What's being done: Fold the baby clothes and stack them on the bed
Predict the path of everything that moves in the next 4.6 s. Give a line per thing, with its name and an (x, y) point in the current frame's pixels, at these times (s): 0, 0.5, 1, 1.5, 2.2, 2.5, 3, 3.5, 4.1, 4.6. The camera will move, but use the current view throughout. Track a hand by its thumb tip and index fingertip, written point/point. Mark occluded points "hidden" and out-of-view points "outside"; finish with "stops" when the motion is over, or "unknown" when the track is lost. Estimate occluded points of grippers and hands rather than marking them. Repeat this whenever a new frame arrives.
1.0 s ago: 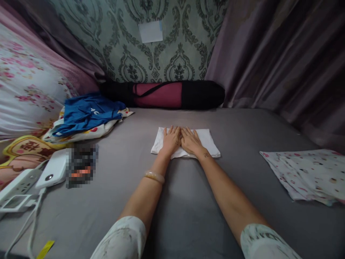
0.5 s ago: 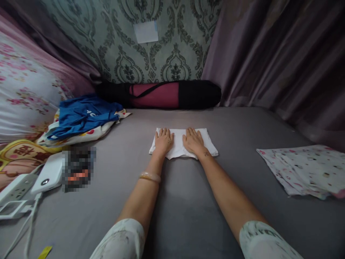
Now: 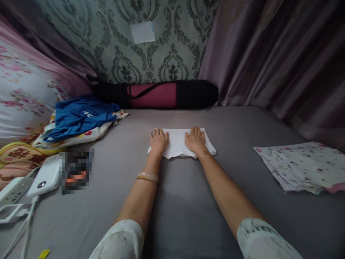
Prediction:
left hand: (167, 133)/(162, 130) (164, 135)/(160, 130) (160, 135)/(158, 130) (155, 134)/(154, 129) (151, 132)/(151, 127) (148, 132)/(149, 127) (150, 132)/(150, 127) (173, 137)/(171, 131) (173, 137)/(170, 132) (170, 137)/(167, 133)
right hand: (187, 133)/(194, 128) (193, 132)/(199, 128) (195, 137)/(199, 131) (181, 140)/(184, 132) (171, 141)/(175, 133) (163, 144)/(167, 134) (154, 145)/(157, 136) (179, 139)/(179, 131) (183, 137)/(184, 130) (189, 137)/(192, 132)

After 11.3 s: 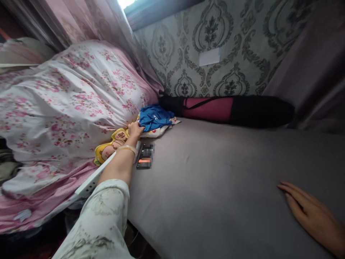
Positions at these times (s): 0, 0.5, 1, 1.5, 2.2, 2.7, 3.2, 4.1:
blue Pepsi T-shirt: (155, 117) (155, 118) (166, 115) (192, 131) (223, 148) (234, 164) (226, 161) (227, 162)
left hand: (144, 127)/(140, 126) (142, 118)/(142, 119) (161, 101)/(161, 104) (197, 124)/(195, 126) (227, 156)/(227, 149) (235, 152)/(240, 150) (238, 151)/(236, 155) (212, 153)/(211, 150)
right hand: (285, 198)/(277, 188) (287, 199)/(277, 188) (285, 196)/(277, 188) (278, 185)/(270, 184) (259, 142)/(254, 141) (278, 170)/(277, 173) (241, 153)/(238, 154) (252, 150)/(254, 157)

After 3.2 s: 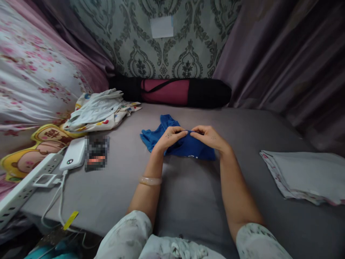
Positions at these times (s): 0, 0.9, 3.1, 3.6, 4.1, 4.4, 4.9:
blue Pepsi T-shirt: (180, 142) (183, 142) (206, 108) (200, 115) (202, 112) (203, 114) (209, 154)
left hand: (188, 132)/(188, 136) (170, 137)/(170, 133) unknown
right hand: (191, 133)/(189, 134) (202, 128)/(203, 134) (263, 49)/(258, 51) (267, 34)/(261, 41) (267, 39)/(259, 48) (284, 31)/(266, 40) unknown

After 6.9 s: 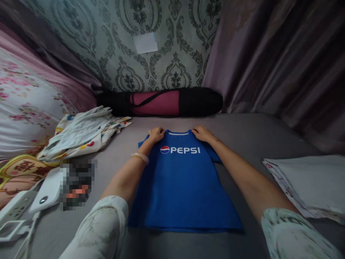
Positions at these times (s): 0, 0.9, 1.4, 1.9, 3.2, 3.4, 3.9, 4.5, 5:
left hand: (165, 131)/(164, 132) (151, 137)/(148, 140) (143, 140)/(140, 141) unknown
right hand: (193, 131)/(192, 132) (209, 134)/(214, 138) (215, 135)/(217, 139) (218, 140)/(217, 140) (188, 138)/(191, 132) (185, 139)/(189, 132) (188, 179)/(186, 164) (228, 251)/(214, 228) (235, 233)/(227, 213)

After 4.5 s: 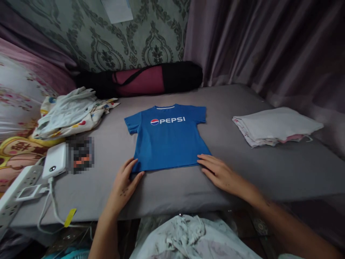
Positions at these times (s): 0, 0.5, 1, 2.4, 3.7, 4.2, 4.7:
left hand: (142, 172)/(141, 160) (137, 162)/(135, 161) (136, 166)/(135, 159) (142, 153)/(143, 155) (153, 166)/(156, 153) (126, 136)/(127, 139) unknown
right hand: (204, 168)/(195, 161) (210, 161)/(204, 152) (211, 157)/(206, 153) (198, 152)/(194, 154) (200, 158)/(192, 147) (196, 161)/(190, 160) (141, 134)/(139, 129)

